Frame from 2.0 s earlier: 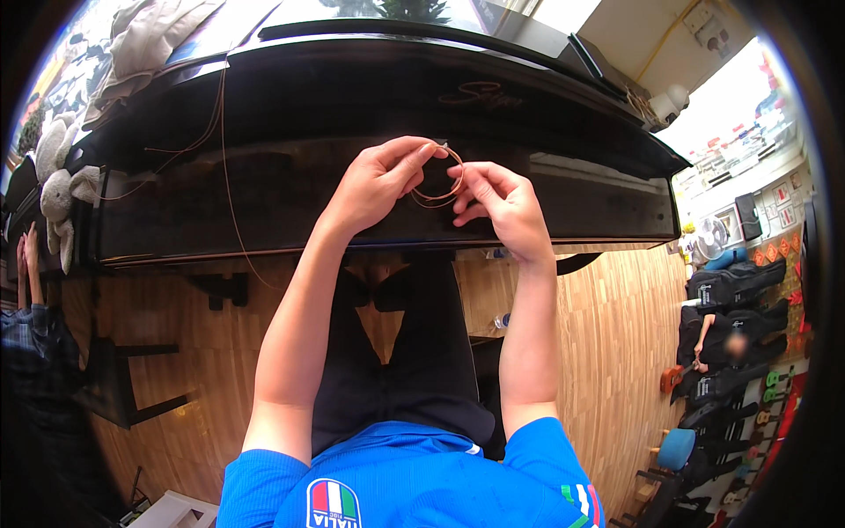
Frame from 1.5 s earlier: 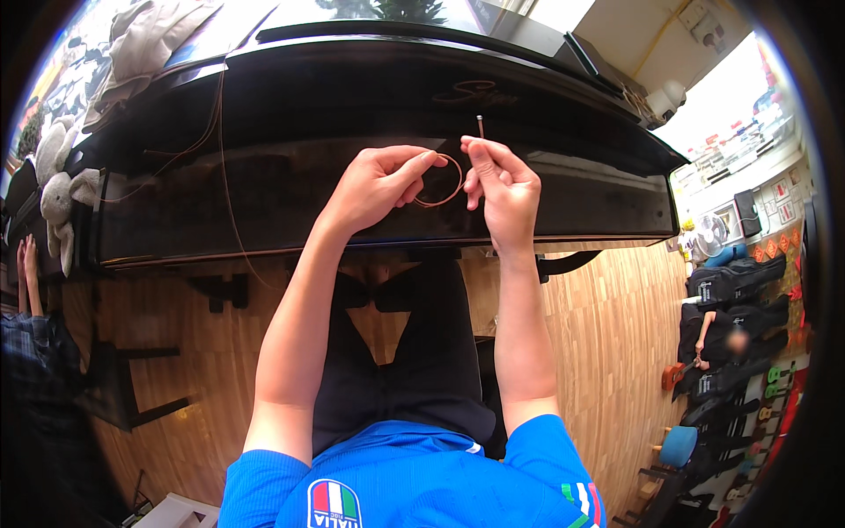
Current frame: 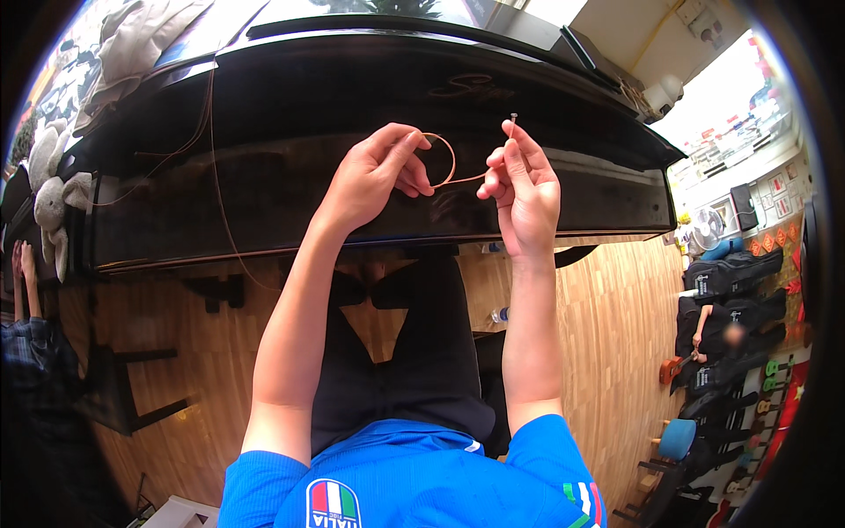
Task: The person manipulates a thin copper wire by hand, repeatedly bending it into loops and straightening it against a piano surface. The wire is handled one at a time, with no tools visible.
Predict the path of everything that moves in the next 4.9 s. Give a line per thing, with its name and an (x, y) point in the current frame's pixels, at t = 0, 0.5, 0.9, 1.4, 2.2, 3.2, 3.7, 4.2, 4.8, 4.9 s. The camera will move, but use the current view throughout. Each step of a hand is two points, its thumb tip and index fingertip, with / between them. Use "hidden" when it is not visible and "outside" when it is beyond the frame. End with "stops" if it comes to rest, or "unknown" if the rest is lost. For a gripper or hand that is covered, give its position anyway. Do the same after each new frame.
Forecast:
coiled copper wire: (433, 161) (432, 180) (433, 186) (435, 181) (433, 169) (437, 169) (438, 165) (411, 141) (485, 12) (499, 9)
left hand: (415, 137)/(427, 150) (425, 149)/(436, 156) (427, 154)/(437, 160) (431, 160)/(438, 161) (426, 147)/(431, 148) (431, 158)/(443, 144) (426, 153)/(430, 139) (414, 124)/(423, 104) (506, 2)/outside outside
right hand: (517, 143)/(502, 126) (463, 170)/(446, 173) (449, 162)/(443, 154) (482, 151)/(468, 146) (453, 152)/(452, 147) (460, 160)/(453, 153) (457, 147)/(451, 142) (478, 135)/(461, 140) stops

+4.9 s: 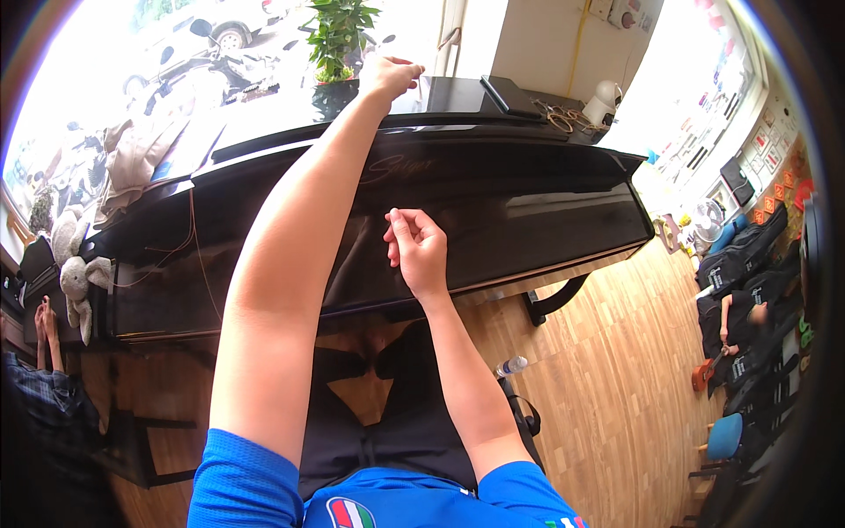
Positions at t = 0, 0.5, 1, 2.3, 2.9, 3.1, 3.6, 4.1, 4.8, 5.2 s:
coiled copper wire: (408, 84) (433, 98) stops
long copper wire: (199, 251) (199, 251) (199, 251) (206, 236) stops
left hand: (425, 68)/(416, 70) (336, 48)/(322, 54) (205, 115)/(206, 122) (206, 131)/(208, 132) (201, 133)/(208, 135) (200, 133)/(208, 135) (199, 132)/(207, 135) (202, 134)/(208, 136) stops
right hand: (395, 212)/(387, 219) (405, 213)/(397, 217) (384, 219)/(381, 224) (213, 123)/(220, 125) (209, 128)/(215, 126) (207, 131)/(214, 128) (208, 130)/(215, 126) (212, 128)/(216, 125) stops

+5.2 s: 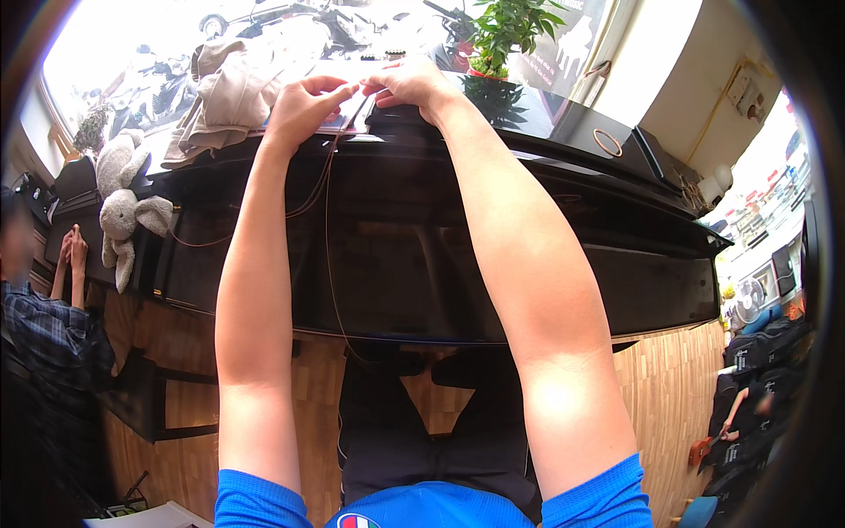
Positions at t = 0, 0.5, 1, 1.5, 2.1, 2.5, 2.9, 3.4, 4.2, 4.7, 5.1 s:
long copper wire: (327, 211) (332, 211) (328, 215) (385, 143) (558, 118) (649, 105) (759, 194) (767, 201) (742, 215) (714, 216) (689, 223)
curved copper wire: (314, 197) (314, 197) (314, 197) (314, 197) (314, 197) (314, 197) (314, 197) (324, 194) (317, 200) (338, 193) (332, 174)
left hand: (356, 88)/(347, 90) (352, 87)/(349, 92) (349, 85)/(357, 90) (359, 95)/(357, 78) (353, 97)/(349, 74) (367, 84)/(349, 70) (330, 61)/(322, 59) (325, 61)/(324, 72) (324, 42)/(308, 61) (355, 68)/(343, 66) (345, 56)/(341, 56)
right hand: (365, 77)/(362, 83) (359, 81)/(362, 81) (362, 73)/(363, 76) (429, 43)/(416, 48) outside unknown

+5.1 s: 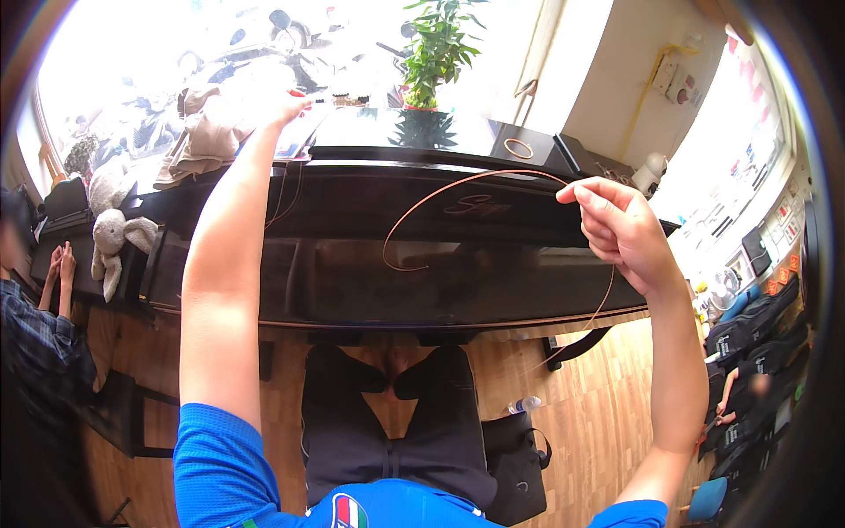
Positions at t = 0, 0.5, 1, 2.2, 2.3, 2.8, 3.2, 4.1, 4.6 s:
long copper wire: (562, 186) (521, 191) (526, 198) (519, 218) (520, 219) (486, 234) (472, 254) (474, 255) (424, 277)
curved copper wire: (293, 198) (299, 204) (315, 196) (317, 204) (314, 204) (303, 206) (315, 203) (307, 210) (308, 217)
left hand: (307, 101)/(304, 101) (330, 101)/(325, 106) (332, 93)/(323, 106) (345, 97)/(334, 100) (342, 93)/(329, 93) (360, 89)/(349, 85) (373, 98)/(363, 94) (371, 88)/(360, 94) (351, 65)/(359, 78)
right hand: (581, 191)/(562, 201) (538, 196)/(522, 208) (541, 204)/(526, 215) (534, 224)/(522, 233) (533, 225)/(521, 235) (502, 241)/(492, 240) (483, 259)/(474, 260) (485, 259)/(476, 259) (424, 262)/(419, 264)

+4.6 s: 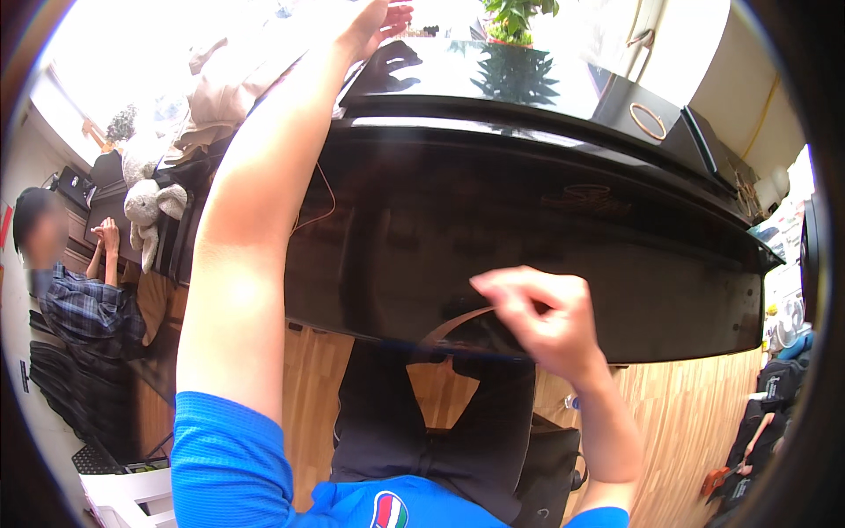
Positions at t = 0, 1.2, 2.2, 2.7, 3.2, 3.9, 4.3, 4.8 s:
long copper wire: (491, 309) (308, 211) (334, 192) (333, 204) (337, 178) (312, 207) (321, 206) (320, 205)
curved copper wire: (330, 198) (290, 214) (297, 187) (299, 217) (240, 120) (336, 91) (316, 127) (326, 128)
thin paper booklet: hidden (267, 103) (267, 103) (267, 103) (267, 103) (267, 103) (267, 103) (315, 91)
left hand: outside (298, 168)/(288, 186) (290, 183)/(304, 190) (309, 241)/(318, 240) (262, 103)/(272, 114) (384, 35)/(390, 37) (340, 47)/(338, 46) (359, 56)/(368, 52)
right hand: (495, 288)/(488, 284) (302, 189)/(299, 210) (346, 138)/(316, 162) (340, 145)/(309, 158) (345, 144)/(342, 118) (309, 179)/(300, 183) stops

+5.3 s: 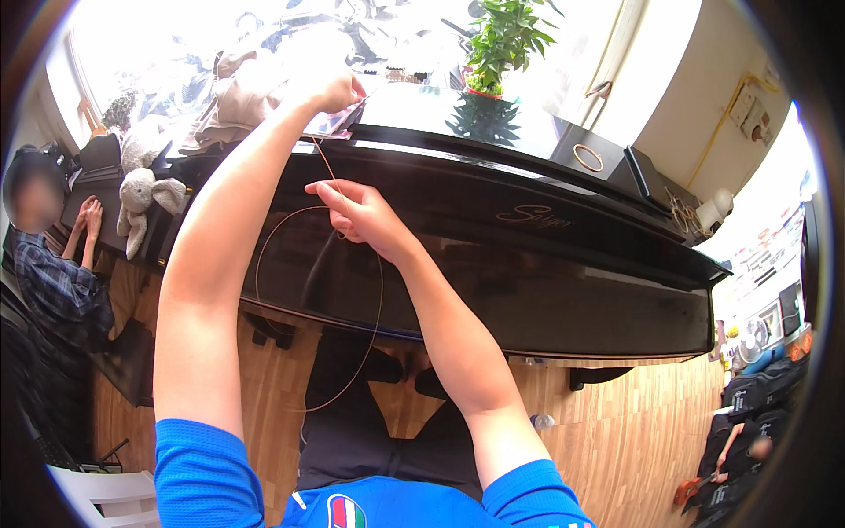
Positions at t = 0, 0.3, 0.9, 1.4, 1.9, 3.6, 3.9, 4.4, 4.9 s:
long copper wire: (325, 207) (330, 204) (342, 201) (350, 240) (456, 366) (499, 253) (493, 250) (497, 239) (511, 242)
curved copper wire: (321, 150) (340, 150) (390, 236) stops
left hand: (360, 97)/(363, 94) (368, 98)/(360, 99) (360, 43)/(363, 76) (393, 84)/(372, 107) (395, 95)/(371, 116) (443, 254)/(454, 249) (434, 242)/(445, 234) (416, 230)/(426, 216) (409, 227)/(416, 213)
right hand: (322, 186)/(309, 192) (329, 178)/(315, 192) (347, 178)/(329, 191) (352, 230)/(344, 225) (464, 364)/(464, 364) (548, 262)/(535, 256) (550, 261)/(537, 255) (566, 260)/(554, 252) (591, 284)/(588, 266)

